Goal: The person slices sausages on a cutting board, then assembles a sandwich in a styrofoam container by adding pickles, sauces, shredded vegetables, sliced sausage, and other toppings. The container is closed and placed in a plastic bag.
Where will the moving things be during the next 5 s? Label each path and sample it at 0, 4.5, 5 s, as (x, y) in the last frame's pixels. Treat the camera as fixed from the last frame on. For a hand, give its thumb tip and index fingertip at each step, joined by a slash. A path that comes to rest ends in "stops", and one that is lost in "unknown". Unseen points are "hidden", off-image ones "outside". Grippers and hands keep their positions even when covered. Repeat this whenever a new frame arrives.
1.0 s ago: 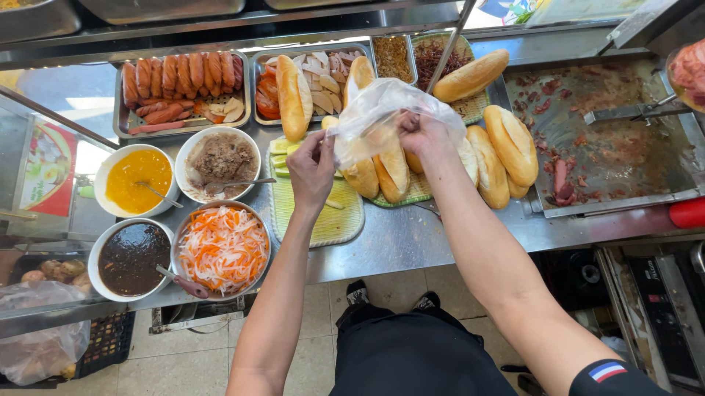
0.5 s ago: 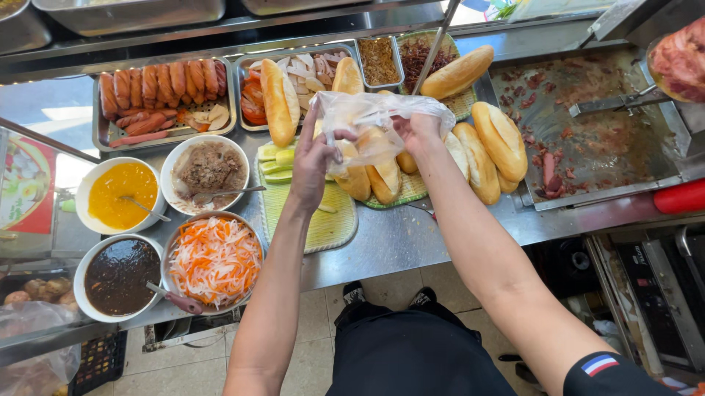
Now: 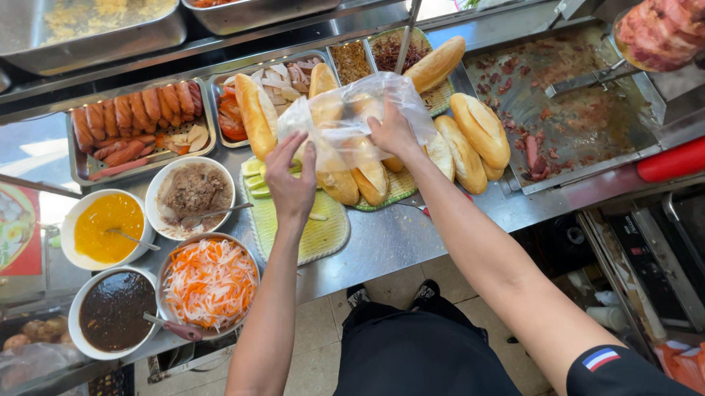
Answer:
right hand: (370, 121)/(386, 96) outside outside

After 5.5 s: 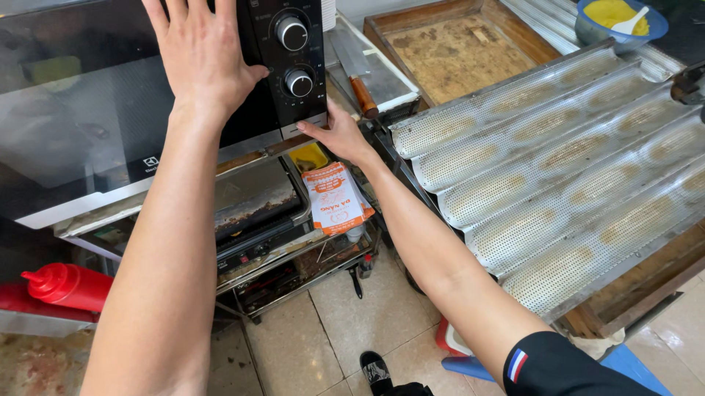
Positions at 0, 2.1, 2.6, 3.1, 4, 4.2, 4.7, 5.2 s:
black microwave door: (127, 110) (127, 110) (127, 110) (76, 166) outside outside outside hidden
white styrofoam container: hidden hidden hidden hidden (120, 87) (111, 106) outside outside
right hand: (300, 126)/(311, 92) (294, 125)/(299, 94) (294, 125)/(298, 95) (294, 133)/(300, 102) (118, 69)/(139, 61) (116, 87)/(126, 72) outside unknown

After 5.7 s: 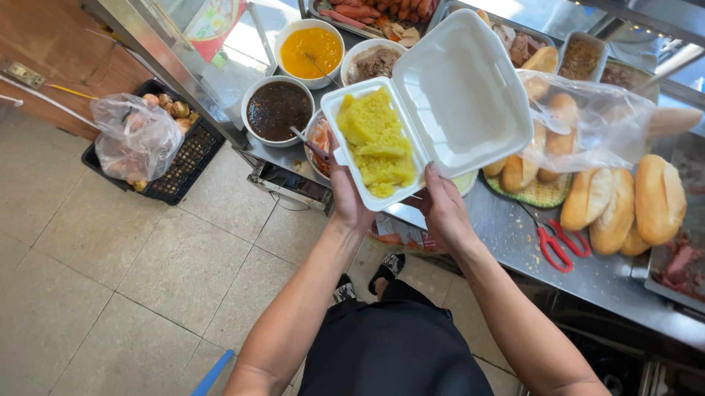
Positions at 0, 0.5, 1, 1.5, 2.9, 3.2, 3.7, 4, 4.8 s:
white styrofoam container: (419, 119) (367, 107) (317, 79) (304, 70) (314, 45) (317, 37) (311, 27) (312, 29) (302, 48)
long metal spoon: (393, 110) (393, 110) (396, 99) (396, 104) (373, 102) (389, 90) (393, 62) (419, 43) (419, 77)
left hand: (322, 139)/(365, 115) (319, 134)/(351, 130) (276, 121)/(308, 108) (258, 114)/(293, 98) (287, 91)/(310, 73) (286, 86)/(306, 68) (279, 90)/(299, 69) (276, 93)/(302, 70) (254, 99)/(287, 74)
right hand: (437, 162)/(411, 160) (422, 110)/(407, 120) (400, 100)/(398, 91) (404, 109)/(400, 104) (392, 144)/(387, 126) (429, 110)/(419, 101) (438, 75)/(426, 72) (457, 57)/(445, 53) (435, 82)/(429, 81)

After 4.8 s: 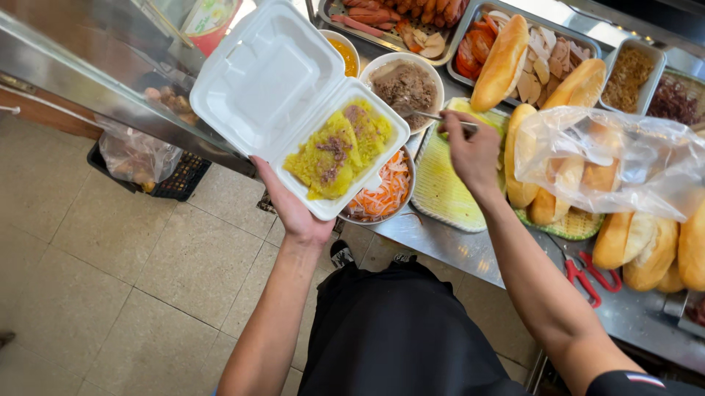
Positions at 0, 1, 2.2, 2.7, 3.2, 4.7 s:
white styrofoam container: (308, 119) (617, 282) (605, 286) (605, 286) (605, 286) outside
long metal spoon: (435, 117) (439, 132) stops
red-handled scissors: (584, 272) (633, 337) (576, 366) (591, 372) (589, 374) hidden
thin cucumber strip: (465, 180) (465, 180) (485, 209) (554, 281) (537, 275) hidden
left hand: (254, 156)/(290, 117) (549, 241)/(561, 251) (487, 217)/(482, 207) (558, 289)/(552, 282) (542, 277)/(534, 273) outside
right hand: (452, 115)/(444, 111) (606, 336)/(622, 310) (554, 369)/(542, 343) (575, 366)/(544, 352) (571, 372)/(545, 359) unknown

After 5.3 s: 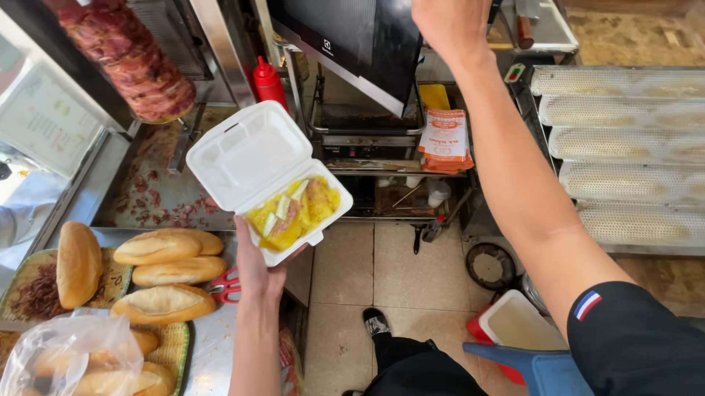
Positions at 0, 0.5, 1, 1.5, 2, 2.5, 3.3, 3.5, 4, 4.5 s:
white styrofoam container: (273, 187) (349, 99) (368, 67) (291, 157) (233, 250) (194, 309) (199, 326) (196, 323) (201, 300) (192, 232)
red squeeze bottle: (269, 86) (269, 86) (269, 86) (269, 86) (267, 110) (223, 207) (228, 274) (230, 256) (242, 202) (265, 148)
left hand: (235, 218)/(261, 199) (315, 125)/(335, 120) (340, 95)/(358, 95) (274, 187)/(289, 175) (226, 292)/(236, 269) (196, 355)/(204, 322) (199, 370)/(212, 330) (197, 369)/(210, 331) (198, 347)/(209, 313) (185, 275)/(196, 250)

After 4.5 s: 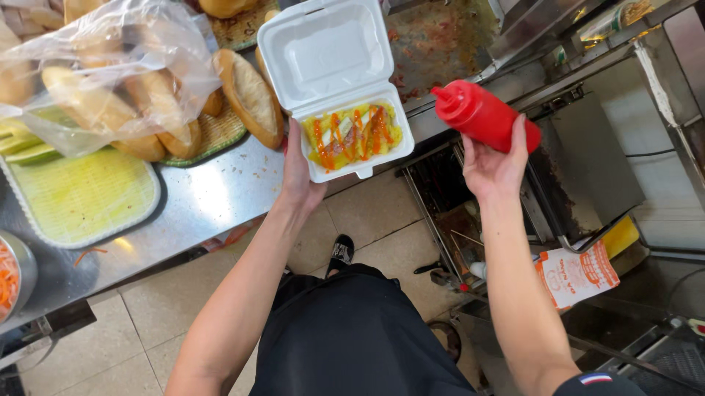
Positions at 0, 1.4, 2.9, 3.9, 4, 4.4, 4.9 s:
white styrofoam container: (339, 97) (131, 192) outside outside outside hidden hidden
red squeeze bottle: (485, 117) (353, 177) hidden hidden hidden hidden hidden
left hand: (291, 121)/(322, 109) (71, 233)/(123, 205) outside outside outside unknown
right hand: (524, 117)/(488, 112) (156, 190)/(159, 183) outside outside outside unknown

